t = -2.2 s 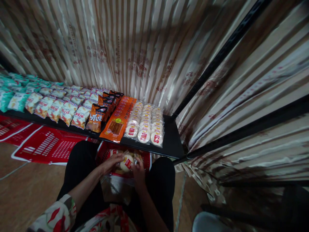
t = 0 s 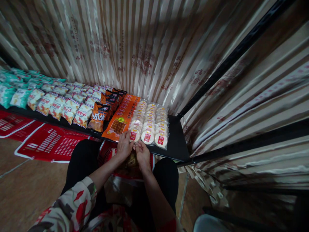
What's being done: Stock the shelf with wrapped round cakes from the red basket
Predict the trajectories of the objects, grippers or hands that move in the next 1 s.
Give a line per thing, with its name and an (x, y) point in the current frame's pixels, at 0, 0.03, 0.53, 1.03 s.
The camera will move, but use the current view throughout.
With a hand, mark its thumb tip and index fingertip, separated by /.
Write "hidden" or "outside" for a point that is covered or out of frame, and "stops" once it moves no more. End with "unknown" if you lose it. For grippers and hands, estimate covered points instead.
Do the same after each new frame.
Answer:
right hand: (136, 144)/(137, 141) (136, 144)/(138, 141) (144, 144)/(143, 139) (145, 145)/(144, 139)

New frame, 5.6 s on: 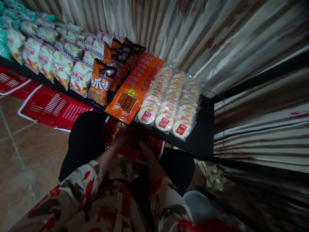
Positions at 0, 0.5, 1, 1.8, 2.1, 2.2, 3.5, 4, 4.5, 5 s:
wrapped round white cake with red label: hidden (127, 132) (135, 140) (139, 145) (138, 146) (138, 146) (150, 133) (151, 132) (153, 132) (177, 139)
left hand: (129, 131)/(130, 131) (131, 134)/(130, 130) (139, 141)/(137, 139) (138, 151)/(136, 142) (136, 151)/(135, 141) (135, 152)/(135, 142) (142, 128)/(144, 122) (145, 129)/(146, 120) (148, 133)/(150, 119) (170, 146)/(177, 137)

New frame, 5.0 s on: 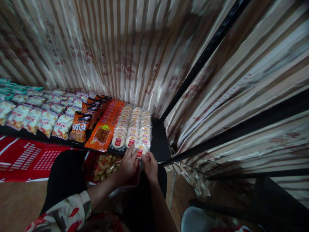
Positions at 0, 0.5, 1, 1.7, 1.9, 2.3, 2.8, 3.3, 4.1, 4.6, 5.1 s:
wrapped round white cake with red label: (140, 151) (146, 149) (142, 149) (133, 147) (133, 147) (134, 147) (134, 146) stops
left hand: (136, 158)/(139, 150) (142, 157)/(146, 148) (137, 158)/(140, 148) (131, 155)/(133, 145) (132, 153)/(133, 145) (134, 152)/(133, 145) (134, 149)/(134, 142) (134, 147)/(134, 139) (128, 142)/(122, 132) (127, 139)/(123, 130) (127, 133)/(122, 125)
right hand: (143, 155)/(144, 152) (149, 152)/(150, 150) (145, 153)/(146, 149) (137, 150)/(138, 145) (137, 149)/(138, 145) (145, 143)/(146, 135) (144, 143)/(145, 135) (144, 143)/(145, 135) (140, 144)/(145, 135) stops

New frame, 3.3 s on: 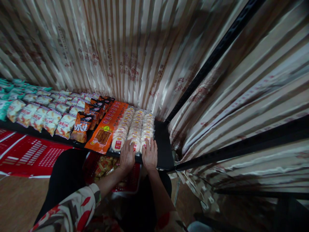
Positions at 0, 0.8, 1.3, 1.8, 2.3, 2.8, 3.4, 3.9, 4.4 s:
left hand: (134, 150)/(135, 143) (128, 145)/(123, 135) (127, 142)/(123, 132) (127, 135)/(123, 127) (129, 132)/(125, 124) (131, 132)/(126, 124) (125, 117)/(125, 115) (126, 107)/(128, 106) (128, 106)/(130, 105)
right hand: (145, 147)/(146, 139) (140, 148)/(146, 138) (138, 148)/(145, 139) (139, 148)/(145, 139) (139, 149)/(145, 139) (144, 141)/(150, 134) (153, 127)/(155, 123) (140, 109)/(137, 108) (136, 107)/(135, 109)

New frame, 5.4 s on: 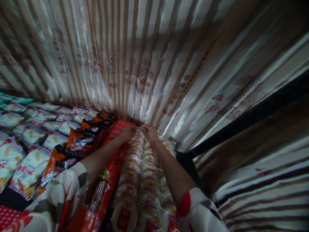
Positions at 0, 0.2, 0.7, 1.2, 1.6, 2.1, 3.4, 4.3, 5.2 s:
left hand: (133, 132)/(135, 132) (134, 133)/(135, 133) (133, 134)/(135, 133) (134, 132)/(137, 132) (134, 132)/(134, 130) (134, 134)/(131, 137) (132, 136)/(133, 136) (128, 144)/(131, 146) (132, 140)/(133, 141)
right hand: (143, 129)/(140, 128) (143, 128)/(141, 129) (144, 131)/(142, 126) (145, 134)/(143, 135) (145, 134)/(143, 135) (146, 134)/(144, 136) (144, 139)/(143, 139) (144, 139)/(143, 140) (143, 145)/(142, 146)

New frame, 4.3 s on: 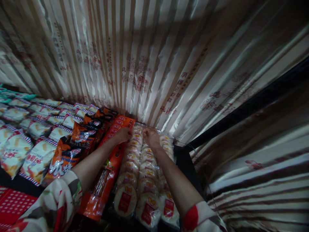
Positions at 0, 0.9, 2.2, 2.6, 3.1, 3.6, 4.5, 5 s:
left hand: (129, 137)/(131, 139) (132, 134)/(133, 135) (129, 142)/(128, 144) (129, 142)/(129, 143) (128, 140)/(130, 141) (127, 150)/(128, 151) (126, 146)/(128, 147) (123, 153)/(123, 155)
right hand: (144, 133)/(143, 134) (143, 138)/(142, 140) (144, 138)/(142, 137) (141, 145)/(140, 145) (142, 143)/(141, 146) (142, 144)/(141, 146) (142, 148)/(140, 150) (142, 148)/(140, 150)

